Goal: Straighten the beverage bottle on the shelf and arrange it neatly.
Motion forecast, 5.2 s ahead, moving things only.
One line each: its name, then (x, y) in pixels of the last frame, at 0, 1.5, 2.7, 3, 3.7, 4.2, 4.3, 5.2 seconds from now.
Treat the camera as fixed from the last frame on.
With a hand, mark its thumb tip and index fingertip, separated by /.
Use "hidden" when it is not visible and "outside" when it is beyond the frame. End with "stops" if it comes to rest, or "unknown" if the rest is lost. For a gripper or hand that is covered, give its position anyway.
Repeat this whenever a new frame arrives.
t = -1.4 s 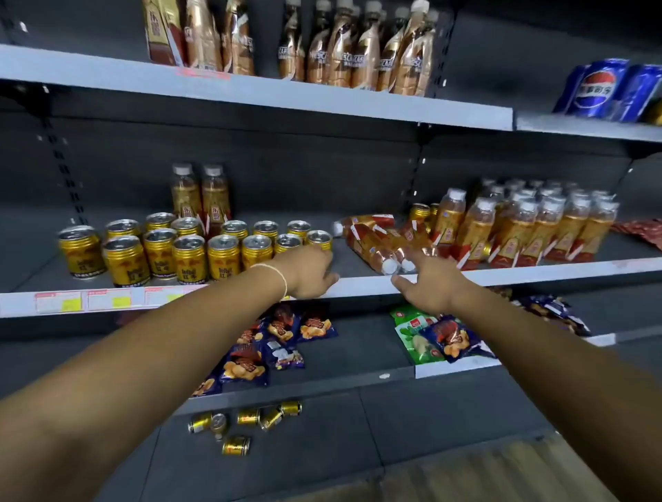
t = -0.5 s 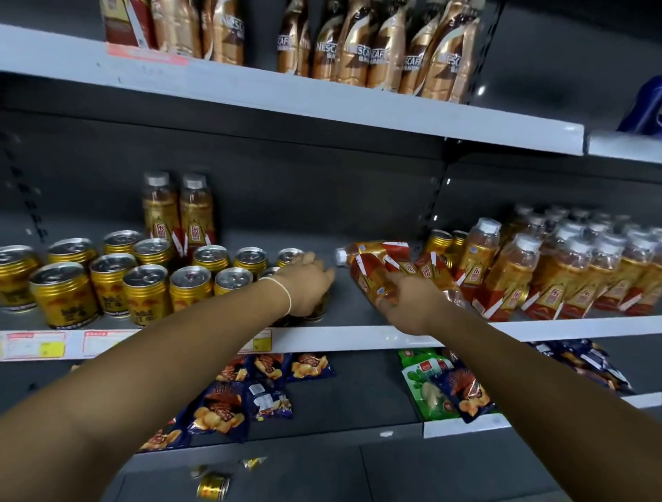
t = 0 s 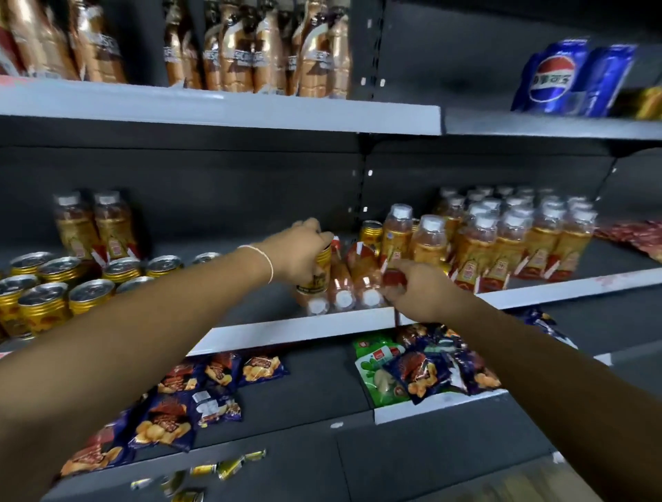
gold beverage can: (314, 273) (657, 260) (593, 248) (603, 252) (599, 255) (599, 255) (599, 255) hidden
amber drink bottle with clear cap: (582, 243) (582, 243) (582, 243) (582, 243) (581, 229) (652, 192) (650, 202) (434, 337)
left hand: (318, 270)/(325, 243) outside (617, 257)/(604, 245) (621, 247)/(612, 234) (612, 241)/(601, 224) (619, 234)/(623, 230) (610, 237)/(624, 233) (399, 366)/(372, 342)
right hand: (385, 287)/(393, 270) outside (579, 267)/(581, 253) (587, 249)/(582, 239) (572, 226)/(569, 212) (633, 198)/(645, 159) (632, 201)/(635, 163) (424, 326)/(406, 282)

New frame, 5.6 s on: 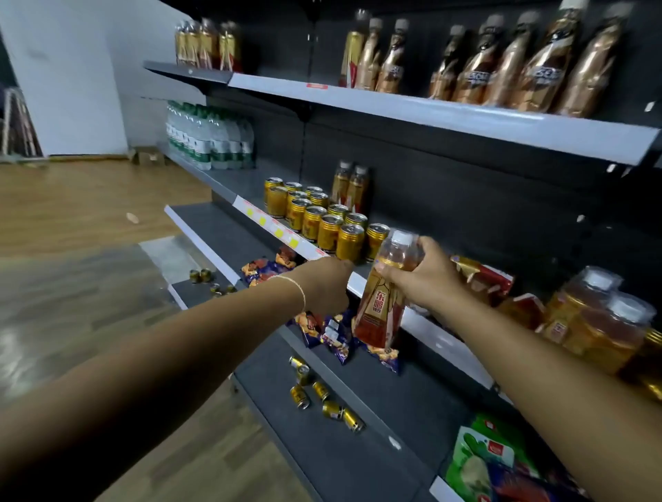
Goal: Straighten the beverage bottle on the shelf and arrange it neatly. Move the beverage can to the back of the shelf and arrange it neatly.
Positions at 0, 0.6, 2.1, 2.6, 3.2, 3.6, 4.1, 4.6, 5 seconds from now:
gold beverage can: (376, 240) (376, 240) (376, 229) (375, 229) (378, 240) (381, 247) (435, 253) outside hidden
amber drink bottle with clear cap: (386, 290) (395, 196) (373, 198) (371, 199) (371, 199) (371, 199) (371, 199) hidden hidden
left hand: (340, 289)/(342, 279) (393, 210)/(381, 198) (374, 214)/(365, 207) (359, 210)/(349, 207) (367, 214)/(367, 217) (372, 223)/(383, 225) (416, 244)/(438, 235) outside outside
right hand: (375, 263)/(400, 245) (389, 176)/(410, 167) (374, 224)/(379, 228) (374, 225)/(375, 230) (375, 237)/(395, 227) (375, 248)/(394, 242) (428, 257)/(454, 238) outside unknown

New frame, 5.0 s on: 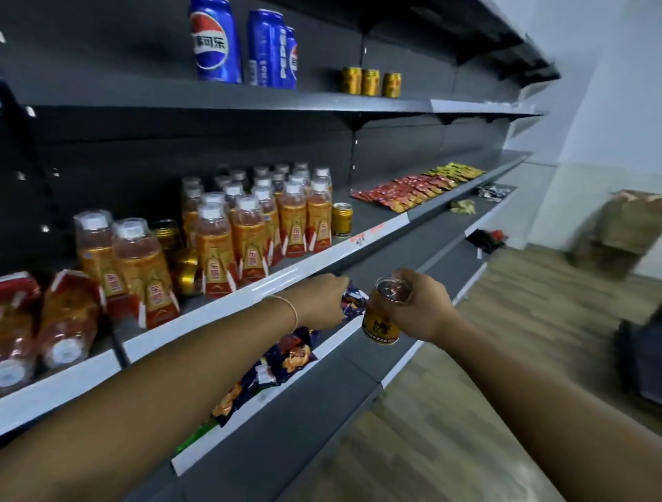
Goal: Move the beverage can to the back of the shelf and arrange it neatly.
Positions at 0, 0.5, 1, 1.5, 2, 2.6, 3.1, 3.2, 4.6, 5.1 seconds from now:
gold beverage can: (386, 311) (381, 248) (372, 218) (367, 207) (359, 209) (359, 209) (359, 209) (359, 209) hidden hidden
amber drink bottle with clear cap: (319, 215) (319, 215) (319, 215) (319, 215) (319, 215) (360, 168) (378, 158) (387, 148) (57, 361) outside
left hand: (340, 303)/(343, 295) (350, 253)/(354, 240) (354, 230)/(352, 223) (352, 217)/(343, 204) (349, 222)/(332, 205) (348, 217)/(330, 196) (350, 210)/(339, 191) (351, 205)/(342, 190) (89, 382)/(15, 398) outside
right hand: (368, 298)/(386, 290) (369, 242)/(379, 238) (363, 214)/(370, 211) (353, 207)/(359, 206) (346, 199)/(345, 206) (319, 198)/(319, 189) (328, 184)/(334, 170) (335, 178)/(339, 161) outside outside

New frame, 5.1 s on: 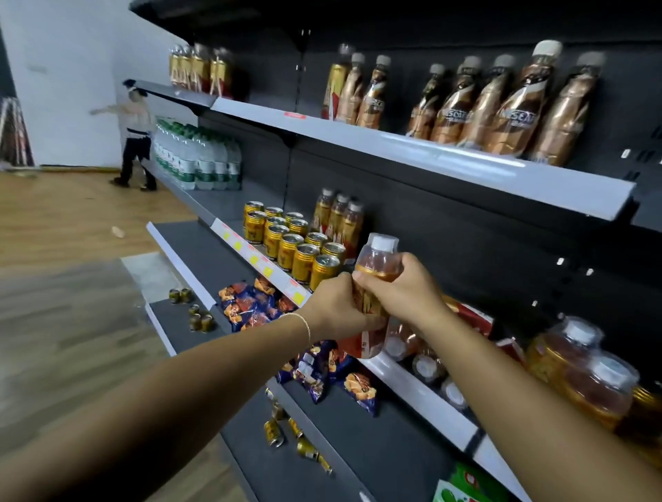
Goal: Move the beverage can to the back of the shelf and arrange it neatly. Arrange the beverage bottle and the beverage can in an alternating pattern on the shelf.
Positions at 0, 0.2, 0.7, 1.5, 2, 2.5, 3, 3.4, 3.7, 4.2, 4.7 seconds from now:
gold beverage can: (333, 253) (333, 253) (333, 253) (333, 253) (333, 253) (333, 253) (337, 250) (340, 248) (369, 275) outside hidden
amber drink bottle with clear cap: (370, 295) (374, 277) (377, 241) (382, 239) (376, 240) (373, 239) (373, 239) (373, 239) (373, 239) (373, 239) hidden
left hand: (385, 317)/(361, 285) (384, 297)/(369, 276) (387, 256)/(375, 246) (378, 256)/(372, 232) (378, 252)/(371, 248) (355, 246)/(349, 249) (343, 258)/(346, 258) (365, 234)/(368, 233) (404, 262)/(409, 260) outside unknown
right hand: (353, 271)/(378, 263) (380, 243)/(384, 249) (410, 247)/(414, 251) (391, 241)/(390, 248) (386, 246)/(387, 254) (375, 248)/(379, 255) (367, 265)/(370, 271) (383, 264)/(400, 265) (422, 299)/(434, 307) outside unknown

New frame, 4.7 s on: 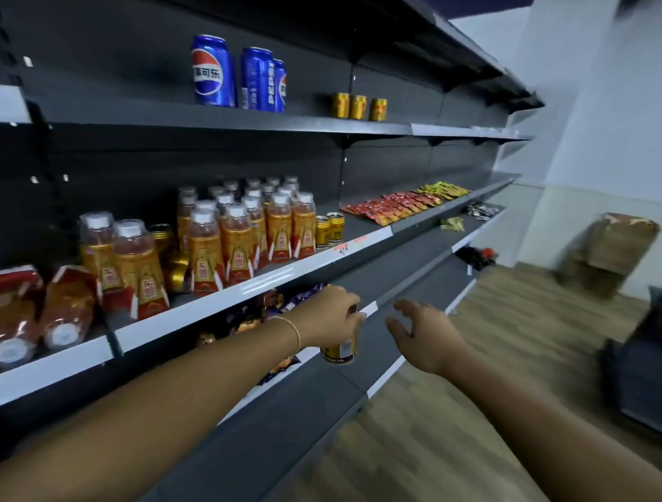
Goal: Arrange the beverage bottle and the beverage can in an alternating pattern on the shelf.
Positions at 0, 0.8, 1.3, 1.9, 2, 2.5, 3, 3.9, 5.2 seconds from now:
gold beverage can: (339, 345) (342, 247) (355, 220) (342, 190) (336, 194) (321, 207) (321, 208) (321, 208) hidden
amber drink bottle with clear cap: hidden (295, 190) (295, 190) (295, 190) (295, 190) (295, 190) (295, 190) (313, 182) (214, 264)
left hand: (364, 312)/(348, 319) (358, 232)/(349, 235) (362, 207)/(356, 207) (334, 207)/(320, 191) (333, 213)/(320, 205) (332, 215)/(319, 220) (332, 216)/(322, 223) (333, 216)/(325, 221) (182, 312)/(168, 312)
right hand: (388, 315)/(394, 302) (360, 249)/(368, 244) (351, 229)/(352, 219) (334, 201)/(337, 187) (328, 204)/(331, 193) (313, 220)/(313, 212) (300, 201)/(301, 206) (307, 190)/(311, 182) (202, 266)/(199, 230)

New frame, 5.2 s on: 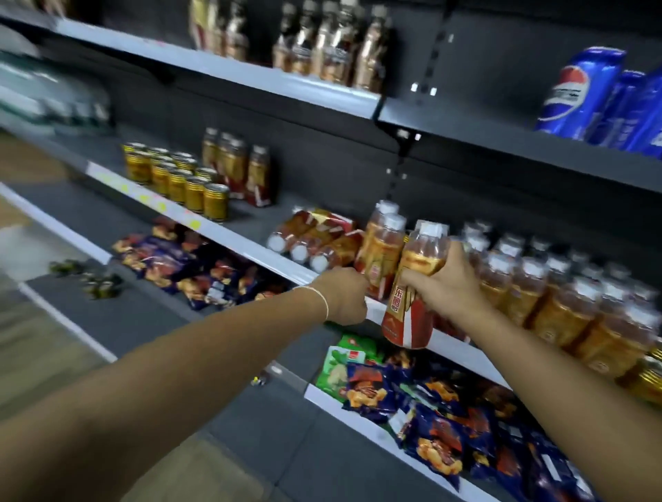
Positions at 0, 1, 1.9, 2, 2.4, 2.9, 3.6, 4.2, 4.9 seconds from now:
gold beverage can: hidden (211, 178) (211, 178) (211, 178) (211, 178) (211, 178) (211, 178) (226, 174) (247, 169)
amber drink bottle with clear cap: (415, 286) (249, 185) (217, 143) (217, 141) (210, 136) (215, 153) stops
left hand: (361, 300)/(357, 293) (219, 206)/(219, 198) (190, 146)/(194, 143) (187, 133)/(189, 135) (206, 113)/(206, 114) (220, 140)/(223, 135) (215, 149)/(214, 149) (217, 179)/(215, 177) (256, 167)/(252, 161)
right hand: (399, 277)/(427, 249) (231, 172)/(255, 159) (198, 128)/(222, 112) (197, 125)/(220, 122) (195, 132)/(214, 118) (209, 155)/(229, 143) (219, 174)/(227, 172) (242, 186)/(240, 181) (273, 181)/(285, 178)

